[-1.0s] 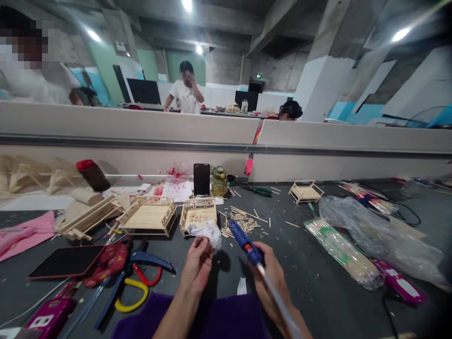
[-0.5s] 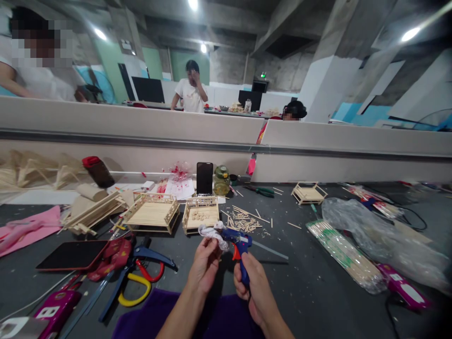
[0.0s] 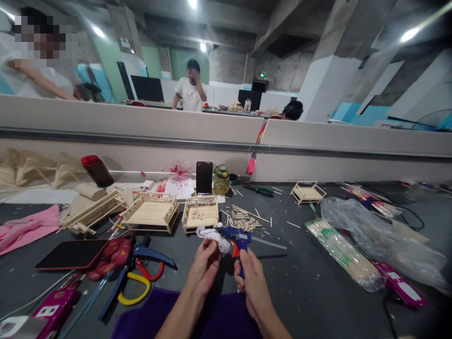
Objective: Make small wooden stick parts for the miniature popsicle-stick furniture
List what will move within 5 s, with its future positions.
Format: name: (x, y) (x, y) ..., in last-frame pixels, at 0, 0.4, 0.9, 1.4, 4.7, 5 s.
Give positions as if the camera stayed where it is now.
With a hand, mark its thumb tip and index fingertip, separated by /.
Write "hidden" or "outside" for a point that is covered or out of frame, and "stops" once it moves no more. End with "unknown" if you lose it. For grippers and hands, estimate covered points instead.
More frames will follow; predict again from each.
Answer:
blue hot glue gun: (239, 240) (241, 236) (243, 237) (249, 233) hidden (259, 248)

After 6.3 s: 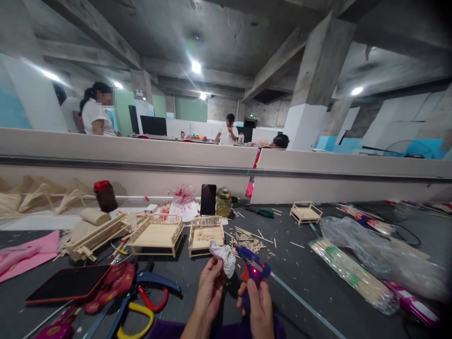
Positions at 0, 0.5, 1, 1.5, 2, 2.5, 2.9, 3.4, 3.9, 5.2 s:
blue hot glue gun: (255, 266) (251, 266) (246, 269) (246, 271) (259, 276) (257, 272) (250, 271) (245, 271) (258, 269) (255, 268)
left hand: (225, 261)/(222, 255) (225, 261)/(220, 256) (226, 263)/(223, 260) (228, 267)/(226, 263) (228, 266)/(225, 264) (220, 259)/(216, 254) (223, 260)/(218, 256) (225, 264)/(222, 261) stops
right hand: (250, 279)/(245, 285) (248, 278)/(242, 287) (241, 283)/(238, 293) (240, 288)/(239, 280) (249, 288)/(242, 299) (250, 285)/(246, 294) (245, 284)/(240, 296) (239, 289)/(237, 298) (252, 281)/(245, 292) (254, 279)/(244, 293)

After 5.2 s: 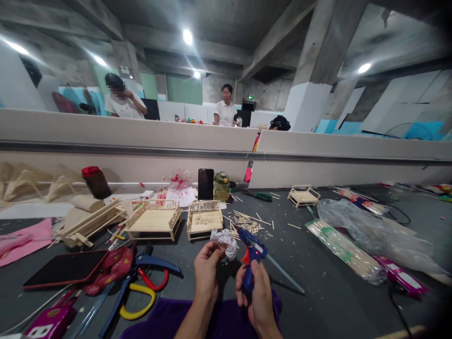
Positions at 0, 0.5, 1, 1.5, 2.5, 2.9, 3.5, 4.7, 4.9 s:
blue hot glue gun: (254, 250) (248, 251) (242, 252) (245, 253) (250, 254) (252, 253) (255, 251) (307, 228) (312, 224)
crumpled white tissue: (225, 242) (218, 238) (214, 239) (217, 241) (224, 245) (227, 244) (229, 245) (250, 224) (265, 213)
left hand: (225, 247)/(221, 244) (220, 245)/(215, 240) (221, 245)/(217, 243) (225, 248)/(222, 247) (230, 252)/(229, 252) (229, 254)/(230, 252) (230, 253)/(229, 252) (243, 239)/(237, 234) (256, 228)/(250, 227)
right hand: (252, 259)/(242, 273) (247, 262)/(240, 273) (239, 265)/(234, 272) (239, 268)/(237, 270) (242, 267)/(241, 265) (243, 266)/(242, 267) (246, 265)/(244, 266) (303, 242)/(300, 245) (305, 238)/(301, 241)

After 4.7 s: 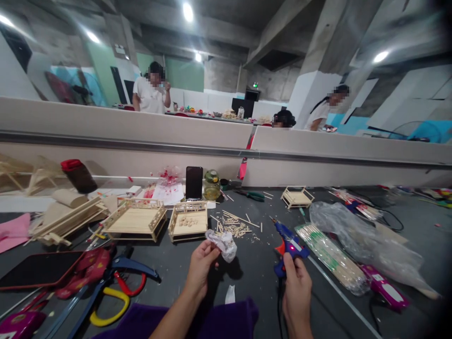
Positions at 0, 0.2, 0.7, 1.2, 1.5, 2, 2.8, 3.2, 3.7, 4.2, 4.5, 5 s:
blue hot glue gun: (290, 245) (296, 239) (301, 236) (301, 243) (289, 245) (270, 248) (270, 247) (269, 247) (269, 247) (288, 255) stops
crumpled white tissue: (223, 244) (243, 229) (273, 222) (278, 232) (258, 233) (258, 233) (258, 233) (258, 233) (258, 233) (258, 233) (278, 234) (272, 247)
left hand: (223, 248)/(220, 241) (239, 236)/(235, 233) (268, 230)/(261, 230) (272, 246)/(267, 238) (250, 255)/(247, 249) (204, 252)/(207, 244) (202, 252)/(204, 245) (174, 233)/(198, 226) (128, 236)/(164, 217) (251, 265)/(256, 259) (283, 258)/(285, 246) (269, 255)/(270, 252)
right hand: (286, 255)/(284, 256) (289, 250)/(285, 251) (293, 248)/(291, 246) (294, 252)/(292, 255) (283, 256)/(282, 258) (266, 256)/(269, 263) unknown

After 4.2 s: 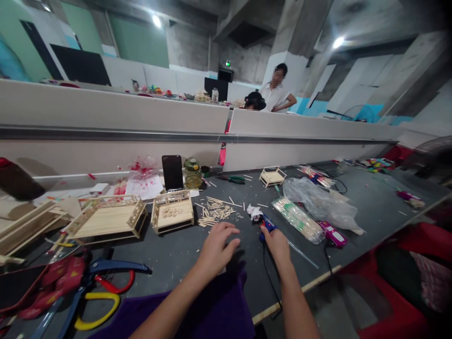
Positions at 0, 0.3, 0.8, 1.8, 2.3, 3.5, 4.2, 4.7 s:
blue hot glue gun: (267, 225) (268, 224) (270, 224) (250, 233) hidden (256, 236) stops
crumpled white tissue: (254, 213) (256, 210) (253, 222) (243, 230) stops
left hand: (237, 239)/(241, 234) (263, 229)/(264, 218) (252, 229)/(252, 226) (169, 238)/(183, 233) (125, 264)/(160, 240) unknown
right hand: (264, 227)/(268, 238) (263, 228)/(265, 237) (265, 233)/(269, 239) (246, 246)/(246, 233) (235, 236)/(229, 235) (264, 252)/(268, 241) (208, 245)/(204, 248) (198, 245)/(193, 247)

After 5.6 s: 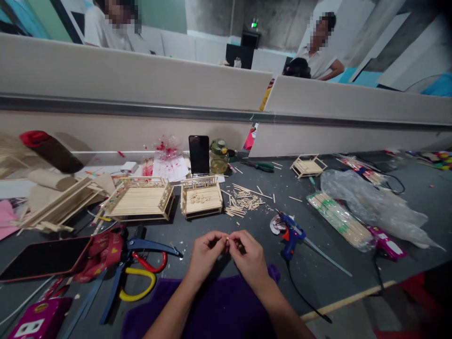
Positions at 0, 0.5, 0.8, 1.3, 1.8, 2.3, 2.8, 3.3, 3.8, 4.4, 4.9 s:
left hand: (229, 238)/(231, 239) (229, 239)/(230, 242) (227, 237)/(228, 242) (221, 232)/(227, 232) (223, 237)/(221, 230) (219, 231)/(216, 226) (213, 235)/(217, 228) (228, 243)/(232, 235) (219, 235)/(221, 228) stops
right hand: (233, 242)/(228, 243) (232, 240)/(228, 243) (229, 238)/(228, 242) (228, 235)/(226, 240) (221, 238)/(219, 238) (227, 245)/(230, 256) (235, 246)/(234, 256) (243, 228)/(237, 228) (240, 212)/(235, 213) stops

